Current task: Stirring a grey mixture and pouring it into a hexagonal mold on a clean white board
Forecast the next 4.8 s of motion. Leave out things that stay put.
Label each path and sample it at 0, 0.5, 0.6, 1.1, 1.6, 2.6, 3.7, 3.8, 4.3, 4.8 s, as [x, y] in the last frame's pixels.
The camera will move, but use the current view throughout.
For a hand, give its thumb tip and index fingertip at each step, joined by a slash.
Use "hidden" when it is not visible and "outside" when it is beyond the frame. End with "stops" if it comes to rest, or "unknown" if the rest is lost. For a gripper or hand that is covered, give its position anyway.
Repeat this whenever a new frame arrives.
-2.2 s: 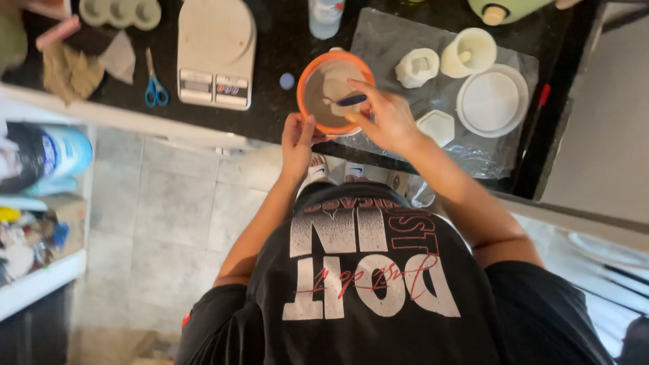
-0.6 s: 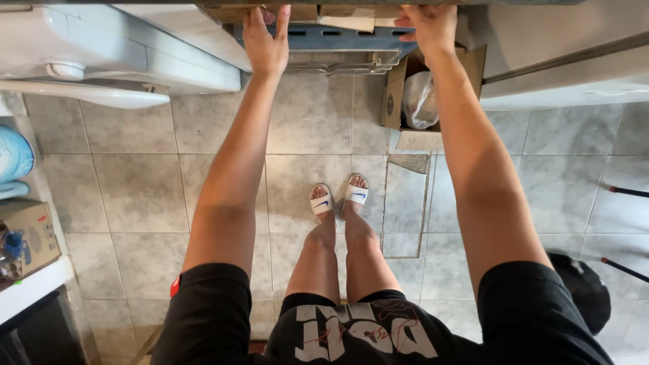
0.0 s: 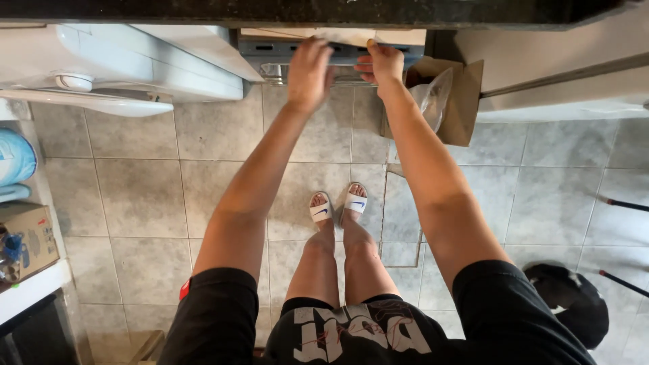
large square white board with brown back: [314, 35] [323, 44] [324, 48] [324, 48] [318, 44] [312, 100] [249, 171] [254, 175] [261, 179] [264, 179]
small rectangular white board: [398, 36] [398, 36] [398, 36] [398, 36] [398, 36] [398, 36] [351, 77] [352, 80] [358, 70] [367, 54]
left hand: [333, 59]/[330, 45] [315, 48]/[354, 51] [311, 50]/[348, 52] [340, 55]/[364, 44] [332, 45]/[340, 60] [306, 147]/[310, 165] [242, 229]/[248, 231] [245, 230]/[251, 232] [250, 230]/[252, 249] [246, 237]/[251, 240]
right hand: [370, 40]/[369, 47] [362, 50]/[360, 53] [360, 45]/[365, 63] [382, 56]/[381, 66] [343, 51]/[347, 46] [335, 39]/[346, 22] [393, 45]/[398, 50] [389, 36]/[393, 46] [392, 65]/[416, 58] [380, 83]/[405, 63]

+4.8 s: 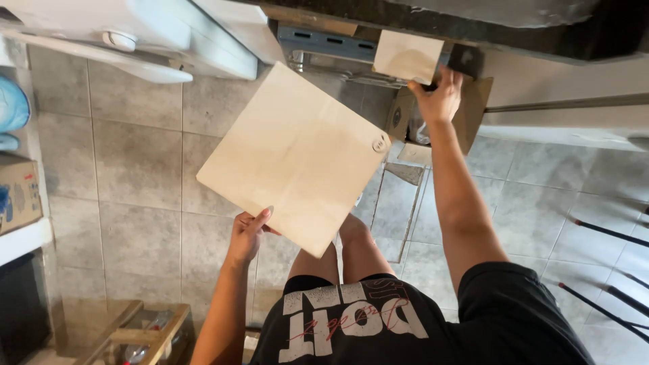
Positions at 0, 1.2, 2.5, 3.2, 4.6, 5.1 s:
large square white board with brown back: [294, 159] outside [482, 284] [112, 244] [50, 353] [241, 354]
small rectangular white board: [408, 57] [420, 52] stops
beige cleaning rag: hidden hidden hidden hidden [135, 335] outside
left hand: [271, 211]/[275, 214] outside [456, 233]/[451, 237] [88, 295]/[91, 278] outside outside
right hand: [410, 85]/[436, 71] outside [547, 338]/[514, 338] [142, 91]/[149, 85] [116, 362]/[129, 346] outside

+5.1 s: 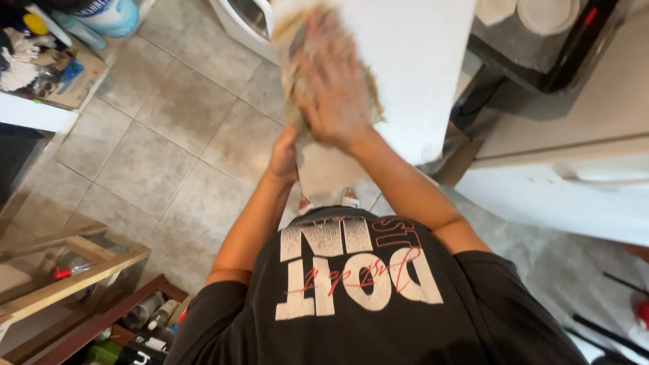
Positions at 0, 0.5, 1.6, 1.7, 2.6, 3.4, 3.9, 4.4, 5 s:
large square white board with brown back: [375, 76] [384, 78] [370, 92] [386, 88] [347, 86] [305, 97] [336, 103] [311, 86] [362, 124]
beige cleaning rag: [327, 71] [317, 77] [368, 77] [318, 76] [483, 85] [305, 171] [321, 76] [308, 158] [346, 107]
left hand: [299, 122]/[310, 103] [304, 120]/[333, 119] [314, 156]/[313, 133] [314, 152]/[315, 136] [277, 103]/[266, 88] [255, 110]/[279, 96] [297, 135]/[307, 126] [270, 107]/[275, 96] [331, 142]/[333, 149]
right hand: [306, 92]/[306, 48] [293, 105]/[289, 57] [385, 68]/[381, 51] [316, 95]/[316, 47] [387, 103]/[412, 86] [333, 180]/[315, 176] [335, 90]/[323, 68] [320, 171]/[311, 168] [352, 125]/[341, 119]

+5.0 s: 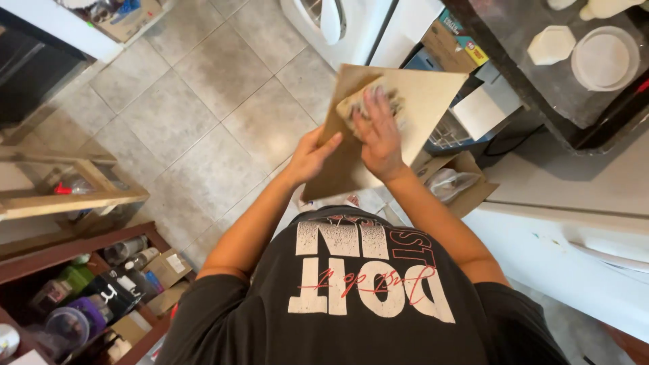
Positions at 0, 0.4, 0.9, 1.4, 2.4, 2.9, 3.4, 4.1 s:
large square white board with brown back: [375, 127] [326, 76] outside outside [477, 101] [498, 75] [520, 72] [523, 74]
beige cleaning rag: [367, 109] [415, 178] outside outside outside outside hidden hidden
hexagonal silicone mold: [552, 45] [552, 45] [552, 45] [552, 45] [552, 45] [552, 45] [552, 46] [558, 12]
left hand: [341, 136]/[341, 143] [284, 108]/[288, 107] [227, 8]/[231, 17] outside [408, 84]/[402, 51] [427, 75]/[430, 66] [449, 78]/[448, 75] [453, 78]/[454, 74]
right hand: [365, 125]/[356, 116] [418, 179]/[414, 166] outside outside [505, 167]/[521, 135] [589, 110]/[598, 105] [536, 61]/[580, 21] [603, 78]/[609, 73]

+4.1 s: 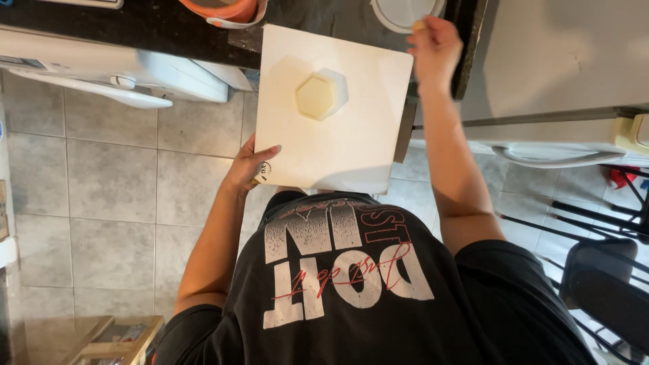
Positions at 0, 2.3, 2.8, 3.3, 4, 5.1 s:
large square white board with brown back: [333, 109] [329, 52] [333, 34] [324, 38] hidden hidden
orange mixing bucket: [223, 8] [223, 8] [223, 8] [223, 8] outside outside
left hand: [278, 149]/[278, 130] [284, 73]/[282, 73] [260, 76]/[261, 82] [218, 111]/[217, 107] outside outside

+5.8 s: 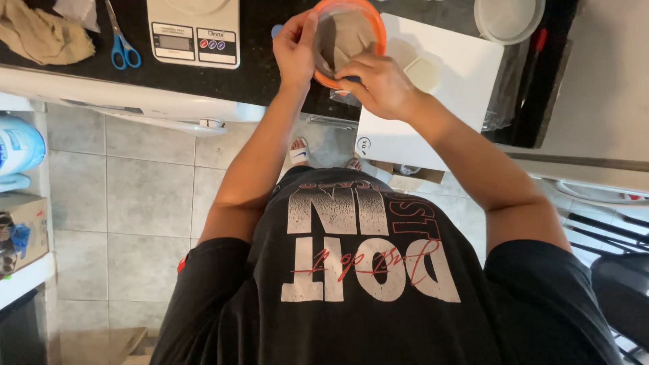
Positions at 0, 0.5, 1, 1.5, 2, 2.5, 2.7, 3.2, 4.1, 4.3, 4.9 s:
blue-handled spoon: [348, 77] [369, 54] [379, 56] [438, 58] [479, 88] [471, 95] [470, 100] [485, 75] [377, 64] [393, 58] [485, 89]
orange mixing bucket: [345, 43] [345, 46] [345, 45] [336, 70] stops
left hand: [312, 19]/[318, 18] [313, 20]/[318, 20] [313, 19]/[319, 19] [296, 86]/[302, 82] [318, 150]/[325, 152] [323, 158]/[331, 160] [321, 156]/[328, 159] [316, 147]/[320, 150] [325, 91]/[325, 98] [319, 97]/[325, 102] [355, 142]/[360, 147]
right hand: [343, 77]/[341, 75] [364, 51]/[361, 50] [419, 32]/[398, 46] [488, 57]/[463, 54] [523, 89]/[499, 85] [505, 93]/[486, 89] [505, 100]/[486, 93] [521, 77]/[504, 76] [418, 47]/[395, 54] [438, 49]/[415, 51] [521, 99]/[503, 91]

